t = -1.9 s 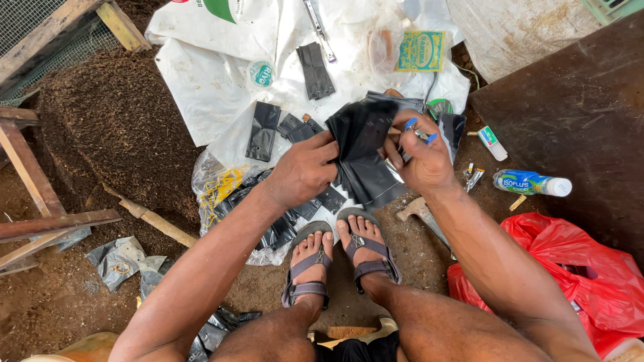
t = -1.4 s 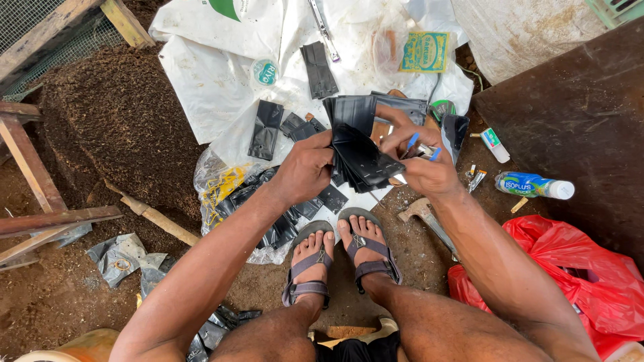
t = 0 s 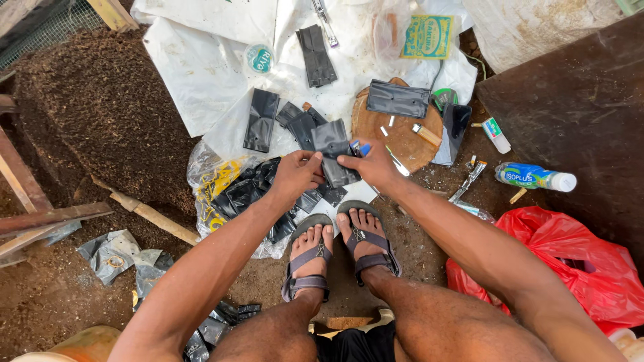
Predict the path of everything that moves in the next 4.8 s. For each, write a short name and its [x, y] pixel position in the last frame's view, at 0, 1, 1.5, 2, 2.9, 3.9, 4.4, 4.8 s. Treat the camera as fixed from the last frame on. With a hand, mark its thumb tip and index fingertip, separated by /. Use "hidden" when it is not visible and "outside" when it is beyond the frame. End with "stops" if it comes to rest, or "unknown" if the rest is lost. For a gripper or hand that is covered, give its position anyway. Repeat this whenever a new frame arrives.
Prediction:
small blue and metal stapler: [360, 150] [426, 91] [419, 104] [408, 108] [399, 124] [407, 123] [398, 137] [409, 159]
stack of black plastic bags: [335, 153] [333, 49] stops
stack of black plastic bags: [397, 99] [403, 94] [399, 92] [368, 98] [335, 114] [345, 118] [340, 109] [343, 110]
left hand: [320, 155]/[321, 161] [329, 166]/[326, 164] [334, 165]/[329, 157] [354, 124]/[337, 88] [334, 110]/[341, 99] [347, 125]/[349, 105] [344, 127]/[344, 94] [342, 127]/[341, 94]
right hand: [338, 160]/[339, 152] [418, 106]/[429, 97] [422, 108]/[421, 103] [381, 123]/[384, 117] [367, 138]/[377, 127] [374, 133]/[380, 127] [374, 152]/[379, 140] [400, 173]/[405, 163]

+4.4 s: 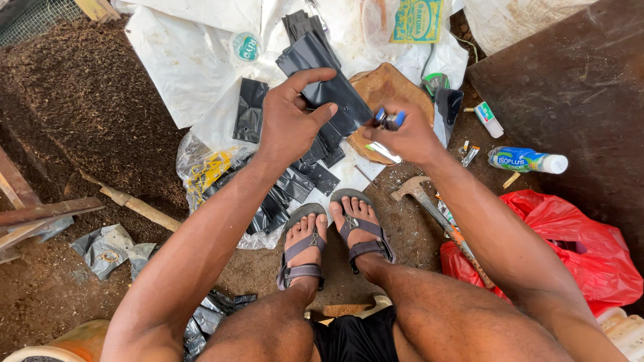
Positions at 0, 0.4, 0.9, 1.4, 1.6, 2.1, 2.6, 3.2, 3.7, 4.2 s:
small blue and metal stapler: [388, 120] [401, 144] [406, 144] [419, 126] [418, 122] [404, 114] [401, 116] [407, 122] [402, 117] [399, 116]
stack of black plastic bags: [324, 85] [322, 85] [326, 86] [332, 87] [333, 87] [336, 85] [333, 80] [335, 81] [334, 89] [337, 95]
left hand: [332, 109]/[331, 75] [330, 109]/[328, 75] [334, 111]/[333, 78] [338, 113]/[336, 78] [340, 113]/[337, 78] [343, 111]/[340, 76] [342, 108]/[340, 69] [330, 106]/[337, 69] [326, 125]/[341, 78] [330, 124]/[343, 81]
right hand: [365, 136]/[370, 124] [392, 159]/[398, 149] [395, 155]/[400, 150] [406, 139]/[412, 124] [405, 135]/[408, 122] [384, 129]/[384, 117] [370, 122]/[375, 111] [367, 122]/[373, 126] [371, 116]/[373, 118] [371, 107]/[377, 117]

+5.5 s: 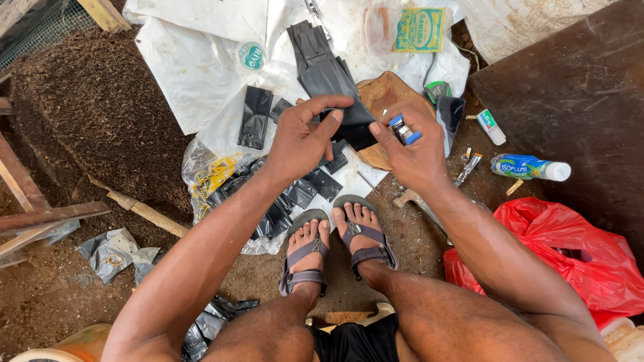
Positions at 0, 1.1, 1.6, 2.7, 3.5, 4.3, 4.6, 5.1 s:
small blue and metal stapler: [404, 131] [371, 149] [373, 145] [385, 137] [380, 144] [366, 149] [382, 148] [416, 128]
stack of black plastic bags: [340, 103] [331, 87] [338, 89] [337, 91] [339, 91] [344, 91] [345, 94] [347, 96]
left hand: [339, 115]/[350, 105] [342, 124]/[341, 77] [351, 132]/[353, 84] [350, 134]/[347, 86] [348, 116]/[351, 85] [351, 123]/[355, 90] [349, 124]/[351, 92] [336, 104]/[344, 92]
right hand: [376, 124]/[383, 124] [375, 153]/[361, 132] [377, 148]/[364, 131] [391, 139]/[379, 125] [386, 144]/[370, 134] [372, 150]/[361, 139] [373, 157]/[363, 132] [369, 139]/[387, 123]

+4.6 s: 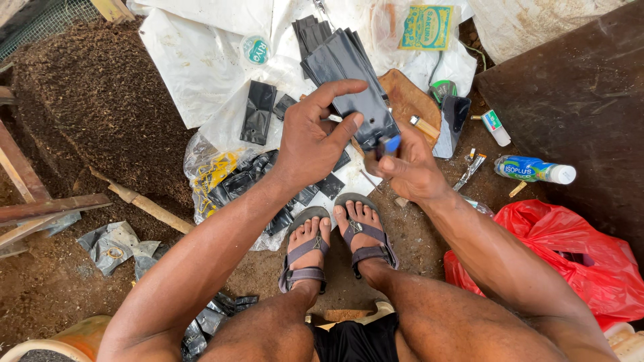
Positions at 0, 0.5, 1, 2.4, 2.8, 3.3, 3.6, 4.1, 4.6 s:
small blue and metal stapler: [388, 147] [423, 127] [423, 130] [380, 142] [380, 141] [392, 136] [392, 134] [372, 149] [371, 146]
left hand: [356, 122]/[359, 88] [343, 101]/[351, 89] [353, 113]/[357, 94] [358, 124]/[357, 81] stops
right hand: [379, 156]/[369, 130] [374, 138]/[393, 121] [390, 126]/[392, 129] [382, 151]/[373, 128] [383, 149]/[375, 135] [397, 143]/[388, 126] [396, 141]/[387, 127] [379, 157]/[367, 136] [373, 155]/[368, 137]

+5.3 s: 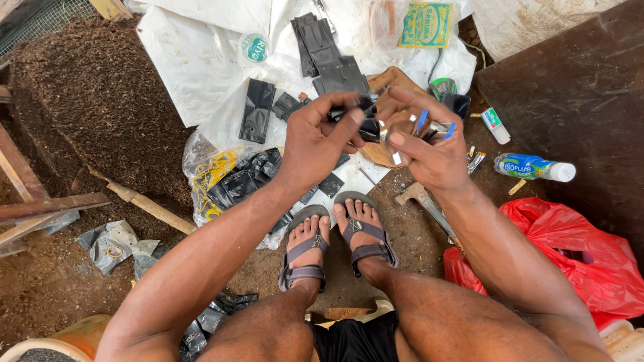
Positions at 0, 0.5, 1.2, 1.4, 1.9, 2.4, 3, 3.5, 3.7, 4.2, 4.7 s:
small blue and metal stapler: [433, 129] [410, 137] [426, 131] [417, 138] [380, 145] [379, 143] [379, 141] [391, 137] stops
stack of black plastic bags: [352, 99] [348, 102] [349, 103] [347, 100] [337, 82] [349, 88] [350, 91] stops
left hand: [356, 116]/[361, 103] [335, 105]/[355, 92] [355, 120]/[349, 93] [357, 126]/[350, 83] [350, 117]/[344, 70] [358, 126]/[359, 79] [362, 129]/[361, 84] stops
right hand: [396, 140]/[398, 107] [377, 136]/[383, 137] [387, 133]/[391, 133] [382, 143]/[384, 140] [385, 150]/[372, 132] [384, 151]/[373, 131] [381, 148]/[375, 135] [395, 144]/[383, 128] stops

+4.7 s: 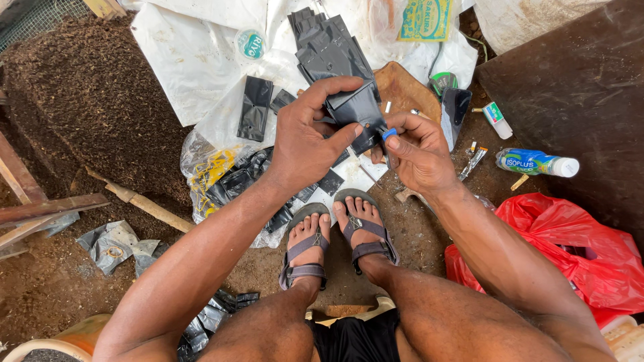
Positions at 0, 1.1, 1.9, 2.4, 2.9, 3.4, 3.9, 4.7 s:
small blue and metal stapler: [388, 135] [369, 149] [411, 134] [407, 144] [422, 133] [375, 145] [375, 139] [371, 140]
stack of black plastic bags: [348, 90] [348, 91] [344, 96] [340, 103] [341, 100] [328, 76] [340, 82] [340, 85]
left hand: [357, 129]/[356, 84] [362, 127]/[358, 83] [339, 97]/[342, 109] [322, 96]/[342, 84] [355, 115]/[349, 83] [344, 109]/[332, 58] [356, 118]/[347, 66] [355, 120]/[348, 70]
right hand: [392, 141]/[383, 129] [375, 156]/[365, 140] [367, 143]/[385, 124] [377, 131]/[381, 129] [387, 134]/[387, 135] [381, 150]/[360, 133] [377, 146]/[368, 123] [376, 148]/[369, 127]

